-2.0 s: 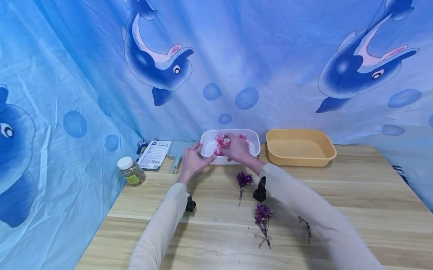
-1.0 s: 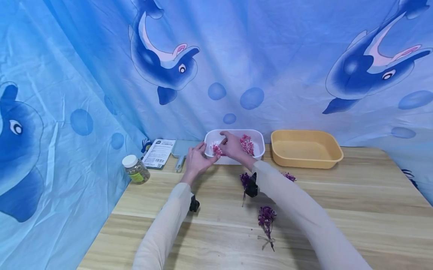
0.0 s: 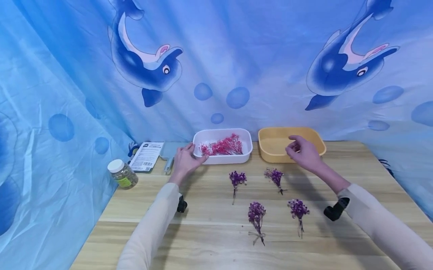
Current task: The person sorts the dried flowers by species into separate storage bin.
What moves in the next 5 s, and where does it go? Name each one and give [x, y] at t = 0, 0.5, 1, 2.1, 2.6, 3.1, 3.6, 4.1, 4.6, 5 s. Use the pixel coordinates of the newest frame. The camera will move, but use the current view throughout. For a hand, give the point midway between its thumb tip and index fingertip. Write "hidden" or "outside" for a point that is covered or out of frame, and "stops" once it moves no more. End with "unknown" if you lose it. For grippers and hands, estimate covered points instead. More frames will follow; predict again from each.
purple dried flower bunch: [237, 181] [237, 181] [237, 181] [237, 181] [238, 179] [239, 180] [243, 178] [257, 163] [273, 146] [284, 137]
left hand: [196, 150] [195, 148] [212, 161] [231, 181] [234, 180] [234, 182] [238, 180] [251, 165] [267, 146] [277, 138]
right hand: [286, 143] [311, 144] [320, 143] [315, 145] [315, 146] unknown

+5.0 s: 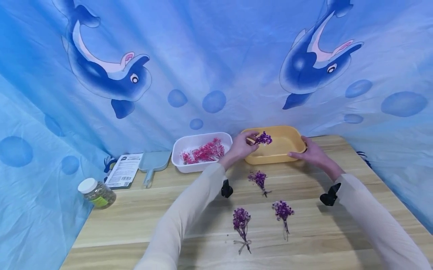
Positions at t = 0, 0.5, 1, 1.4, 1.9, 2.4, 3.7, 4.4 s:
purple dried flower bunch: [262, 139] [270, 136] [268, 149] stops
purple dried flower bunch: [259, 180] [259, 180] [259, 180] [259, 180] [259, 180] [259, 180] [259, 176] [262, 158]
left hand: [256, 140] [262, 138] [259, 139] [259, 142] [257, 173] [261, 174] [259, 178] [261, 160]

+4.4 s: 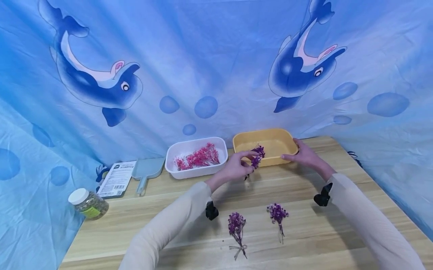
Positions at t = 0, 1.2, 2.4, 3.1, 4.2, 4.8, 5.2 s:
purple dried flower bunch: [254, 160] [263, 144] [257, 147] stops
purple dried flower bunch with twine bow: [237, 228] [237, 228] [237, 228] [237, 228] [237, 226] [236, 218] [233, 209]
left hand: [253, 163] [260, 146] [246, 169] [236, 195] [236, 225] [233, 221] [231, 211]

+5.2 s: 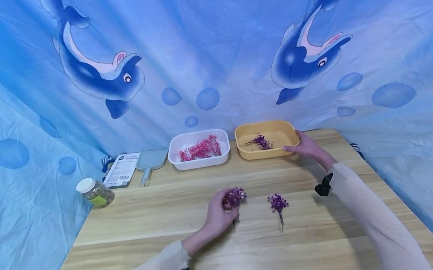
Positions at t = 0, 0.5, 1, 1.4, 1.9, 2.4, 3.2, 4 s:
purple dried flower bunch with twine bow: [234, 200] [237, 174] [248, 144] [263, 133] [276, 129] [278, 128] [284, 142] [284, 142]
left hand: [232, 202] [235, 175] [247, 144] [261, 133] [273, 129] [277, 128] [277, 133] [269, 182]

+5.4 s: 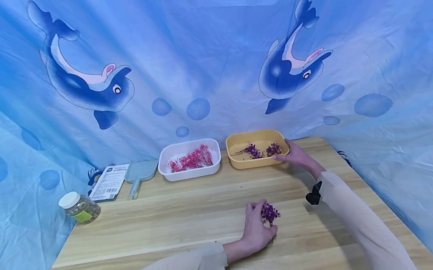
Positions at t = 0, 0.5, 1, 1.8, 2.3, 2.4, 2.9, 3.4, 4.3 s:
purple dried flower bunch: [270, 214] [270, 213] [265, 207] [258, 182] [256, 162] [256, 159] [258, 145] [260, 135] [264, 136]
left hand: [268, 217] [267, 216] [262, 212] [257, 185] [255, 164] [255, 160] [257, 145] [257, 135] [258, 134]

